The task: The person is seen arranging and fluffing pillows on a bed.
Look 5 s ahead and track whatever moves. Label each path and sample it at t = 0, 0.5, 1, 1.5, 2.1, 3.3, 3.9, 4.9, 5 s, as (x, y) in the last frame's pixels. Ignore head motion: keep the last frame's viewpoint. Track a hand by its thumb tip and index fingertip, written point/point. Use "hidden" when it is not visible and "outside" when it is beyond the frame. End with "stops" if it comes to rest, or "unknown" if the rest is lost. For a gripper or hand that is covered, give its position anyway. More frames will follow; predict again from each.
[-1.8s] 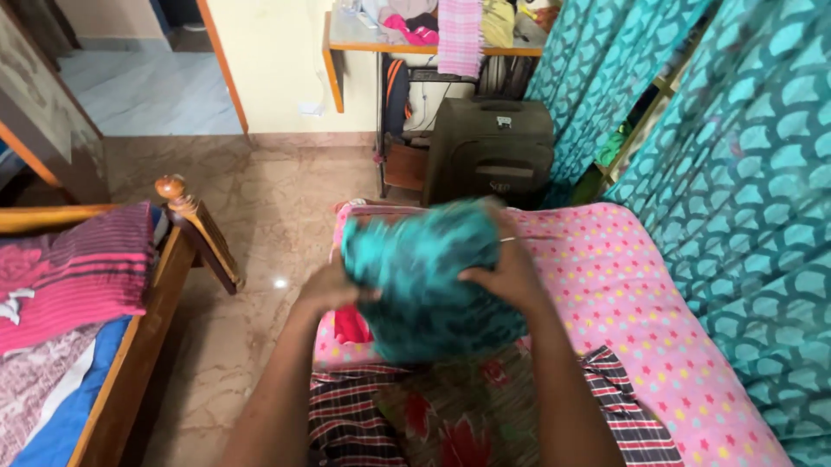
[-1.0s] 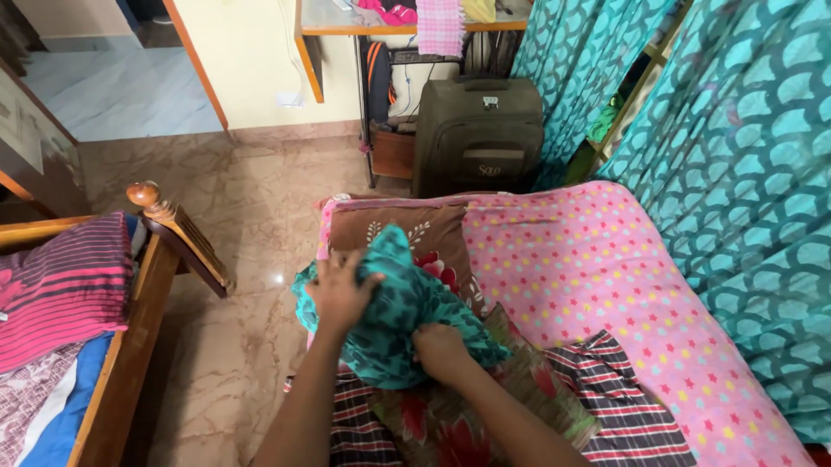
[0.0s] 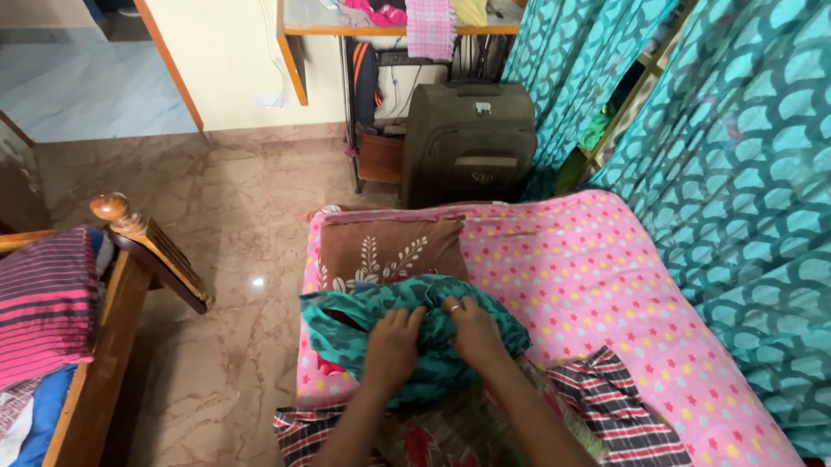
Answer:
teal leaf-patterned pillow: (418, 335) (420, 306) (434, 309) (446, 273) (423, 293) (424, 309) (410, 327) (443, 295) (452, 294)
left hand: (415, 337)/(420, 311) (388, 292)/(394, 283) (370, 293)/(370, 238) (417, 224)/(397, 196) (444, 285)/(421, 248) (419, 314)/(401, 286) (430, 327)/(440, 313) (421, 279)/(439, 251) (423, 269)/(446, 240)
right hand: (453, 333)/(444, 305) (448, 303)/(429, 272) (448, 294)/(448, 290) (548, 247)/(552, 240) (467, 258)/(479, 229) (460, 324)/(471, 276) (467, 320)/(460, 290) (485, 277)/(480, 260) (490, 278)/(490, 253)

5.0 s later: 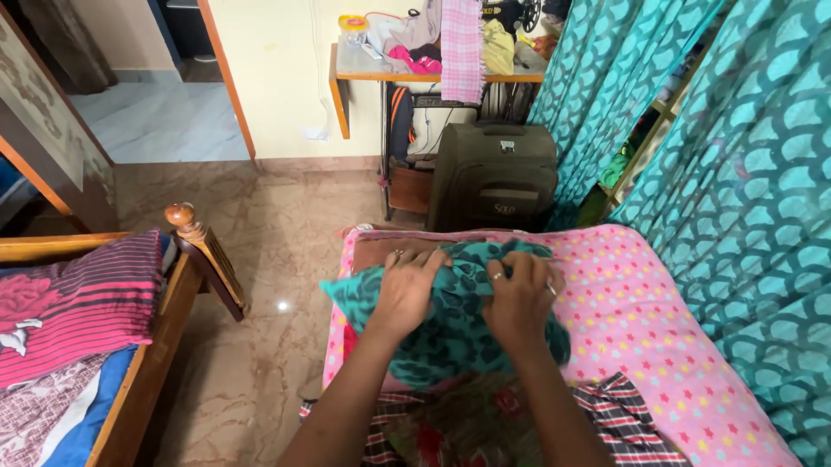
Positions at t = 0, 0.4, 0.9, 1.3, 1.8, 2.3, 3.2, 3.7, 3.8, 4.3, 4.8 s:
teal leaf-patterned pillow: (452, 311) (424, 352) (416, 342) (408, 347) (418, 348) (415, 356) (419, 351) (397, 375) (391, 381) (419, 335) (416, 344)
left hand: (426, 289)/(446, 262) (409, 352)/(416, 333) (401, 351)/(401, 319) (414, 320)/(371, 327) (415, 326)/(381, 318) (427, 347)/(430, 334) (458, 367)/(427, 306) (429, 366)/(431, 358) (431, 372)/(432, 368) (433, 333)/(427, 310) (367, 315)/(326, 301)
right hand: (486, 297)/(485, 272) (425, 380)/(433, 352) (459, 302)/(455, 300) (438, 332)/(434, 313) (443, 307)/(447, 298) (447, 331)/(451, 333) (466, 350)/(457, 351) (448, 375)/(452, 377) (446, 377)/(448, 380) (468, 328)/(483, 318) (420, 344)/(431, 266)

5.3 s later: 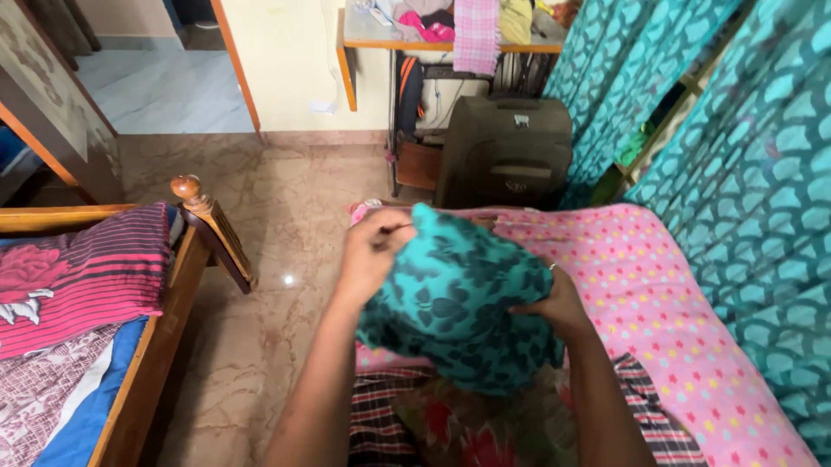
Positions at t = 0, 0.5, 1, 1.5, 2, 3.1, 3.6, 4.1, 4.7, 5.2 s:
teal leaf-patterned pillow: (460, 301) (458, 324) (454, 254) (438, 291) (430, 293) (477, 286) (470, 267) (449, 319) (441, 323) (452, 303)
left hand: (409, 235)/(406, 228) (447, 311)/(437, 250) (434, 237)/(428, 192) (446, 301)/(464, 266) (444, 305)/(444, 304) (409, 261)/(395, 250) (437, 237)/(424, 214) (479, 322)/(456, 274) (481, 312)/(480, 283) (465, 263)/(460, 241)
right hand: (508, 309)/(517, 259) (480, 321)/(482, 248) (468, 253)/(488, 197) (463, 316)/(489, 271) (463, 327)/(458, 288) (500, 274)/(543, 250) (512, 267)/(573, 225) (497, 291)/(512, 270) (514, 280)/(489, 289) (478, 288)/(494, 246)

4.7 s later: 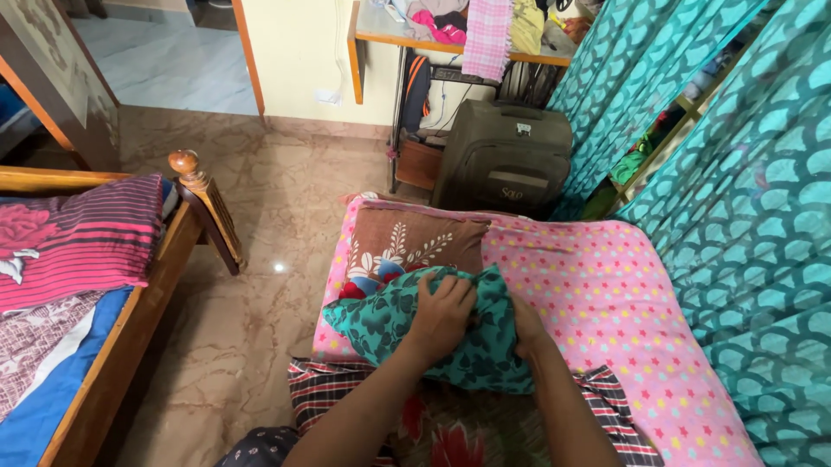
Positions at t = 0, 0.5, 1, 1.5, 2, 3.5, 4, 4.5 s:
teal leaf-patterned pillow: (434, 330) (445, 311) (436, 346) (456, 357) (444, 362) (433, 333) (433, 375) (421, 349)
left hand: (476, 321)/(476, 291) (462, 270)/(457, 246) (447, 352)/(444, 350) (425, 321)/(419, 289) (437, 333)/(425, 313) (433, 341)/(404, 258) (440, 374)/(428, 324) (433, 310)/(437, 281)
right hand: (510, 289)/(485, 297) (473, 297)/(492, 254) (452, 367)/(446, 350) (483, 316)/(489, 288) (464, 398)/(446, 312) (466, 363)/(474, 283) (455, 370)/(452, 332) (455, 319)/(457, 287)

